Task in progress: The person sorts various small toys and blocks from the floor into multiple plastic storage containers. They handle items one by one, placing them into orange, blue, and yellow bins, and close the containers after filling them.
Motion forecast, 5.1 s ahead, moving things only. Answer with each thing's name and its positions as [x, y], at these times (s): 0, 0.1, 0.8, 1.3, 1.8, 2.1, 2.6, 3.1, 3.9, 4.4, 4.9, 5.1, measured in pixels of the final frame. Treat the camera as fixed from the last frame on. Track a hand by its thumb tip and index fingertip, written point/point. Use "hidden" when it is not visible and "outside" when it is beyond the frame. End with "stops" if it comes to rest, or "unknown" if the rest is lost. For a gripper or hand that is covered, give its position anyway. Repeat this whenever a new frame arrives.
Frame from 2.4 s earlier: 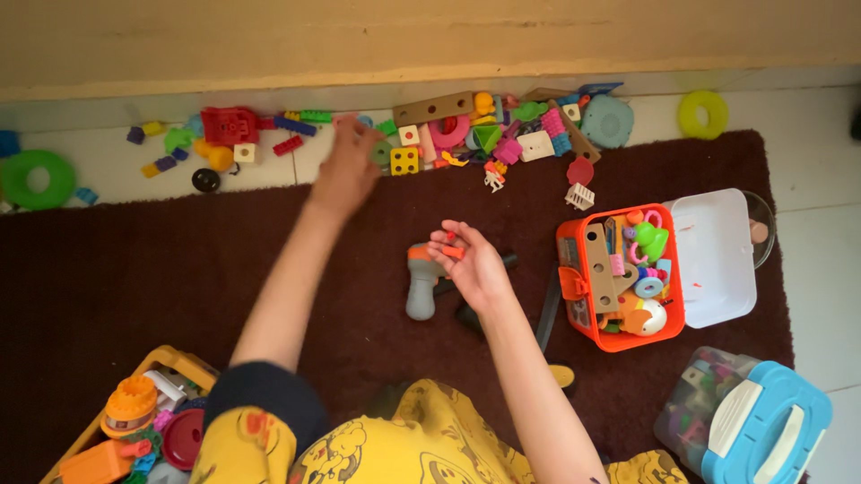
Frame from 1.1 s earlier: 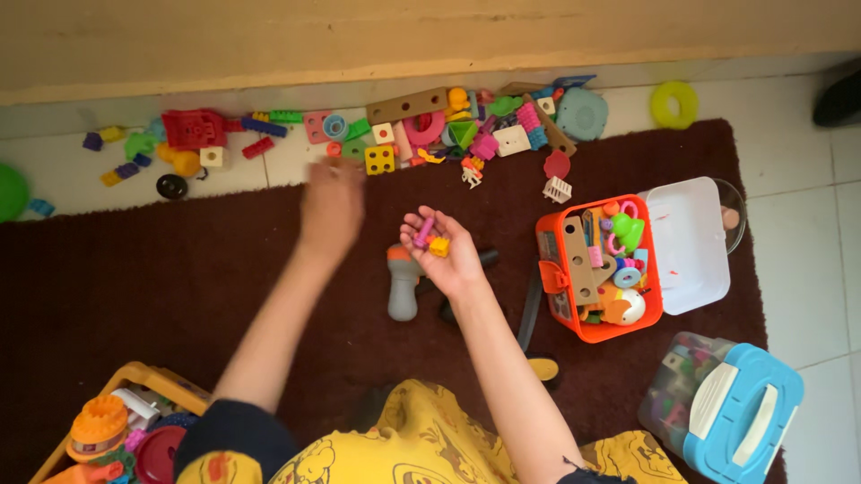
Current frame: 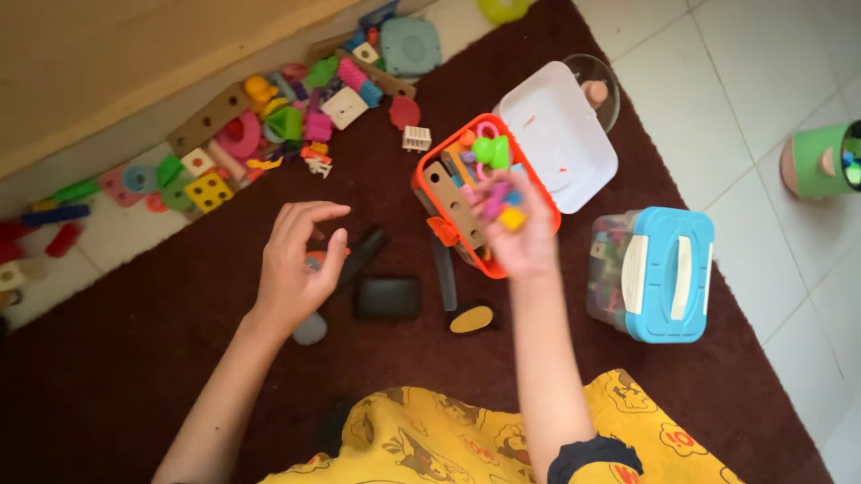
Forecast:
small yellow block: [511, 218] [548, 217] [509, 214] stops
small magenta toy piece: [494, 202] [536, 196] [535, 206] hidden hidden hidden hidden hidden hidden hidden hidden hidden
light blue ring: [139, 179] [139, 179] [139, 179] [139, 179] [134, 175] [343, 215] [369, 232] [387, 234] [422, 237] [463, 240] [501, 242] [516, 243]
yellow four-hole square plate: [209, 191] [209, 191] [209, 191] [209, 191] [209, 191] [209, 191] [228, 188] [340, 236] [387, 231] [498, 247] [493, 254] [493, 260]
green disc with hole: [178, 195] [178, 195] [178, 195] [178, 195] [178, 195] [178, 195] [178, 195] [178, 195] [187, 182] [322, 153] [374, 165] [375, 167]
left hand: [342, 233]/[344, 213] [353, 232]/[355, 209] [377, 246]/[385, 226] [252, 186]/[248, 172] [164, 182]/[142, 173] [335, 235]/[324, 213] [218, 193]/[204, 178] [269, 209]/[275, 205] [212, 191]/[174, 174] [336, 170]/[310, 141] [384, 182]/[367, 150] [385, 185]/[368, 154]
right hand: [515, 179]/[500, 180] [567, 178]/[543, 176] [592, 202]/[553, 187] [571, 181]/[548, 170] [463, 177]/[460, 162] [354, 183]/[331, 189] [372, 203]/[357, 211] [332, 220]/[327, 219] [397, 231]/[402, 223] [496, 255]/[493, 241] [503, 261]/[493, 244] [521, 252]/[508, 233]

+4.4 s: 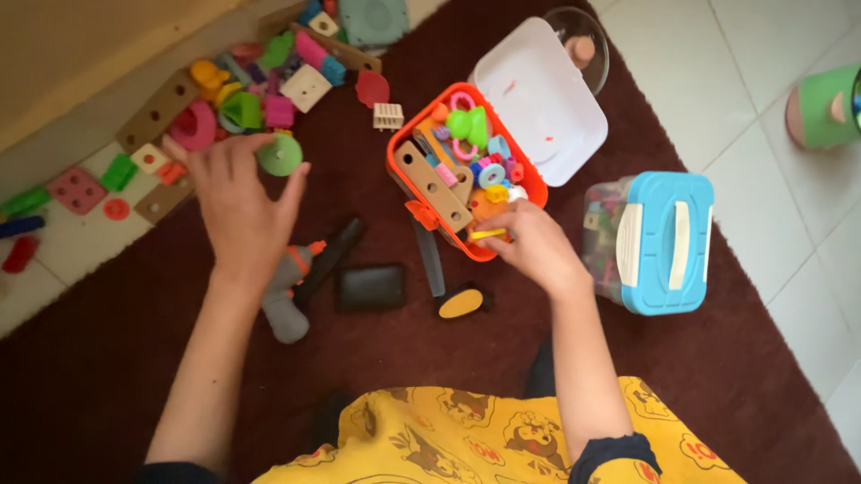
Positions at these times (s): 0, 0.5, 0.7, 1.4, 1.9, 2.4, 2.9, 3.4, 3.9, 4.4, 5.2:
light blue ring: [448, 231] [490, 229] [506, 229] [530, 187] stops
green disc with hole: [280, 155] [341, 163] [342, 165] [366, 179] [471, 235] [485, 231] [481, 234] stops
short brown two-hole plank: [163, 199] [163, 199] [163, 199] [163, 199] [163, 199] [163, 199] [163, 199] [171, 194] [340, 240] [474, 160] [458, 163]
orange toy screw: [171, 172] [171, 172] [171, 172] [171, 172] [171, 172] [171, 172] [171, 172] [171, 172] [311, 210] [332, 193] [339, 197]
left hand: [300, 170]/[265, 142] [354, 180]/[330, 147] [356, 183]/[332, 151] [379, 197]/[358, 165] [477, 255]/[474, 209] [211, 174]/[178, 147] [170, 205]/[142, 195] [179, 216]/[148, 199] [331, 262]/[308, 238] [341, 254]/[319, 216] [340, 206]/[340, 187]
right hand: [485, 245]/[481, 230] [493, 251]/[480, 234] [511, 241]/[496, 222] [530, 190]/[539, 175] [474, 238]/[473, 232] [497, 226]/[502, 213] [437, 210]/[446, 193] [365, 231]/[370, 213] [330, 238]/[328, 210] [490, 150]/[488, 142] [421, 189]/[418, 183]

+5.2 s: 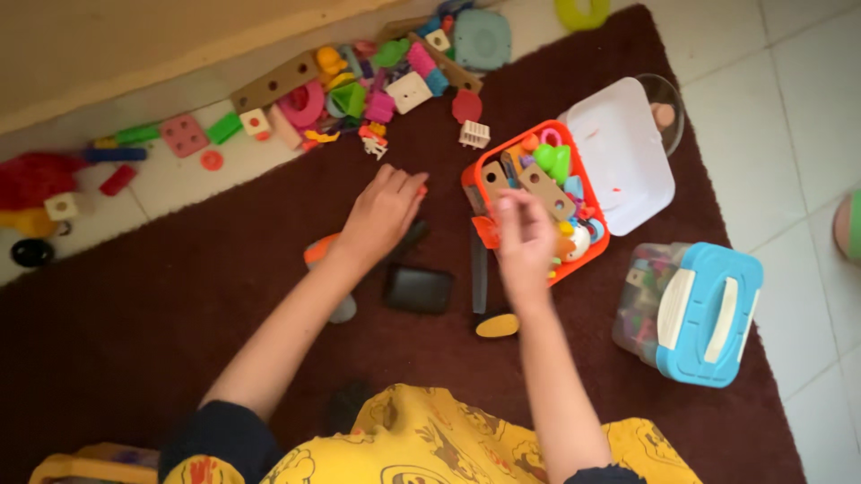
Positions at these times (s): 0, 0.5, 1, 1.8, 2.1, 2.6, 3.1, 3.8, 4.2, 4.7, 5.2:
orange toy screw: [421, 191] [407, 236] [378, 232] hidden hidden hidden hidden hidden hidden hidden hidden
wide green brick: [225, 128] [222, 136] [326, 187] [584, 185] [552, 219] [534, 230] [535, 223] stops
cream cube with orange dot: [256, 122] [256, 122] [256, 122] [243, 139] [229, 133] [402, 161] [506, 252] [534, 266] [538, 265] [529, 253] [529, 253]
orange round nut: [211, 160] [211, 160] [211, 160] [211, 160] [211, 160] [211, 160] [211, 160] [211, 160] [211, 160] [211, 160] [277, 189]
left hand: [420, 199]/[425, 181] [216, 147]/[210, 112] [315, 200]/[300, 169] [254, 151]/[232, 135] [244, 151]/[219, 138] [408, 181]/[395, 152] [511, 269]/[514, 234] [500, 254]/[507, 219] [499, 256]/[509, 226] [420, 206]/[419, 185] [235, 150]/[223, 145]
right hand: [505, 199]/[501, 193] [425, 207]/[405, 218] [402, 206]/[380, 200] [582, 178]/[584, 155] [557, 211]/[560, 195] [547, 223]/[553, 214] [515, 260]/[519, 237] [536, 273]/[552, 255] [536, 278]/[558, 259] [539, 265]/[557, 234] [402, 245]/[410, 230]

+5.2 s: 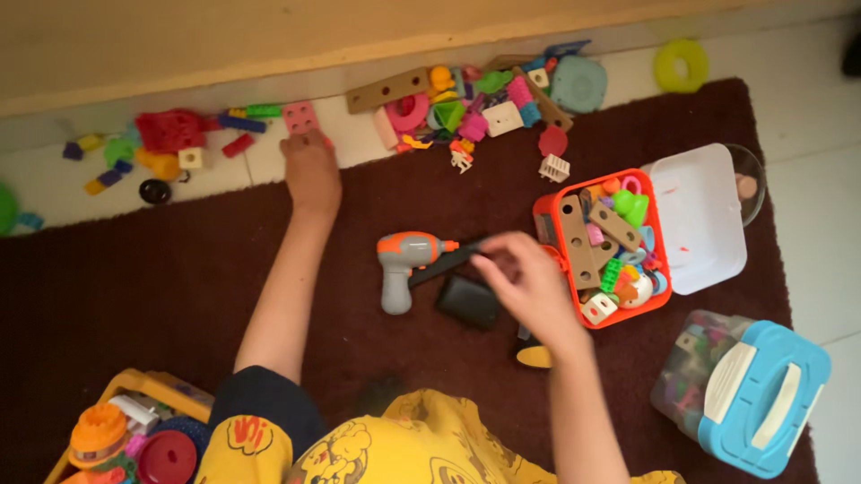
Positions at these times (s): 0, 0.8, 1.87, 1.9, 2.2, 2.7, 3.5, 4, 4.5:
orange round nut: [367, 186] [429, 240] hidden hidden hidden hidden hidden hidden hidden
pink four-hole square plate: [300, 117] [278, 111] [425, 230] [426, 229] [428, 231] [484, 224] hidden hidden [629, 209]
long green brick: [264, 110] [264, 110] [233, 119] [234, 119] [248, 132] [242, 132] [594, 176] [567, 190] [567, 184]
long dark blue brick: [242, 124] [242, 124] hidden hidden hidden hidden [551, 215] [568, 226] [568, 234]
left hand: [327, 142]/[317, 135] [298, 130]/[288, 111] [249, 148]/[240, 104] [250, 148]/[241, 104] [253, 146]/[251, 122] [231, 157]/[241, 136] [572, 187]/[577, 173] [567, 197]/[560, 188] [564, 202]/[554, 188]
right hand: [478, 264]/[487, 251] [434, 209]/[413, 219] [442, 202]/[416, 212] [443, 202]/[416, 211] [440, 201]/[413, 212] [503, 202]/[482, 197] [629, 194]/[640, 182] [624, 197]/[644, 181] [649, 208]/[642, 194]

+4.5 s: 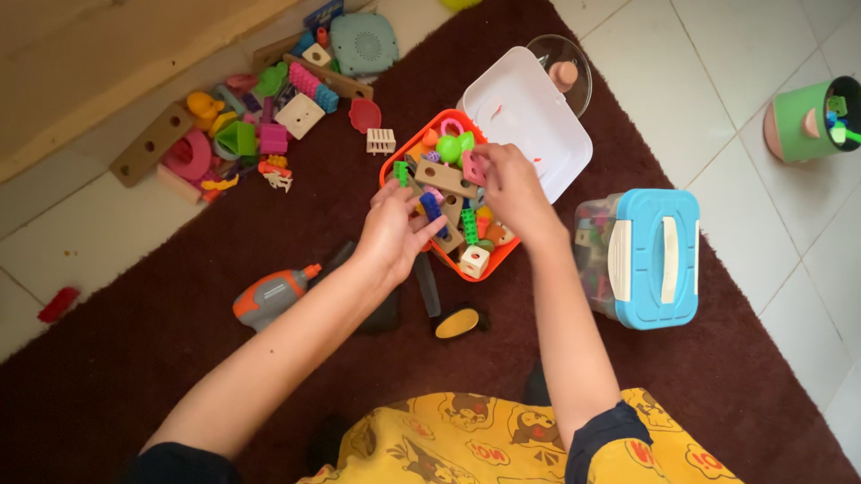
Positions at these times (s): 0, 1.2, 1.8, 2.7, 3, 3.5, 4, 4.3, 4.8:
pink four-hole square plate: [475, 168] hidden hidden [496, 155] stops
small yellow studded brick: hidden [419, 203] [414, 201] [417, 185] stops
long red brick: [58, 305] [58, 305] [58, 305] [58, 305] [135, 285] [248, 255] [258, 250] [249, 251] hidden
red hollow toy piece: outside outside outside outside outside outside outside [25, 308] [169, 288]
left hand: [407, 193]/[399, 177] [414, 211]/[405, 179] [397, 215]/[404, 191] [203, 213]/[191, 198] [86, 272]/[67, 267] [44, 272]/outside outside [123, 302]/[112, 303] outside
right hand: [486, 164]/[475, 151] [475, 150]/[476, 141] [468, 204]/[454, 169] [421, 225]/[426, 194] [326, 248]/[328, 232] [195, 238]/[181, 260] [212, 235]/[204, 254] [208, 226]/[189, 248] [230, 212]/[204, 239]

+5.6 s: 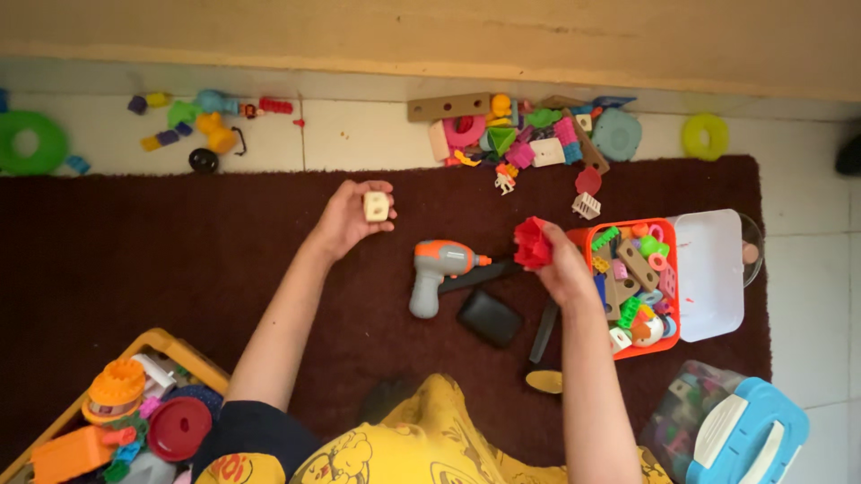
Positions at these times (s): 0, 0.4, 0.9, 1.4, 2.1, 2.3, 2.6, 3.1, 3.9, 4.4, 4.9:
long red brick: hidden hidden hidden hidden [454, 240] [454, 238] [453, 237] [439, 244] [445, 242] [517, 247] [709, 233]
red hollow toy piece: [533, 243] [527, 240] [501, 230] stops
cream cube with holes: [377, 206] hidden hidden hidden [465, 254] [465, 254] [463, 254] [452, 261] [462, 261] [531, 264] [664, 242]
long red brick: [276, 106] [276, 106] [276, 106] [276, 106] [276, 106] [276, 106] [277, 103] [332, 154] [436, 251] [506, 251] [691, 237]
left hand: [362, 175]/[384, 186] [326, 142]/[318, 133] [314, 134]/[319, 123] [467, 233]/[469, 223] [260, 115]/[228, 84] [275, 121]/[250, 91] [281, 128]/[281, 95] [327, 155]/[330, 137] [259, 125]/[237, 105] [244, 138]/[231, 122] [248, 141]/[241, 127]
right hand: [547, 222]/[528, 218] [538, 225]/[527, 220] [534, 206]/[517, 196] [466, 212]/[440, 207] [472, 213]/[457, 213] [473, 214]/[458, 213] [471, 213]/[456, 211] [454, 221]/[436, 214] [464, 227]/[443, 218] [534, 235]/[507, 224] [676, 223]/[679, 218]

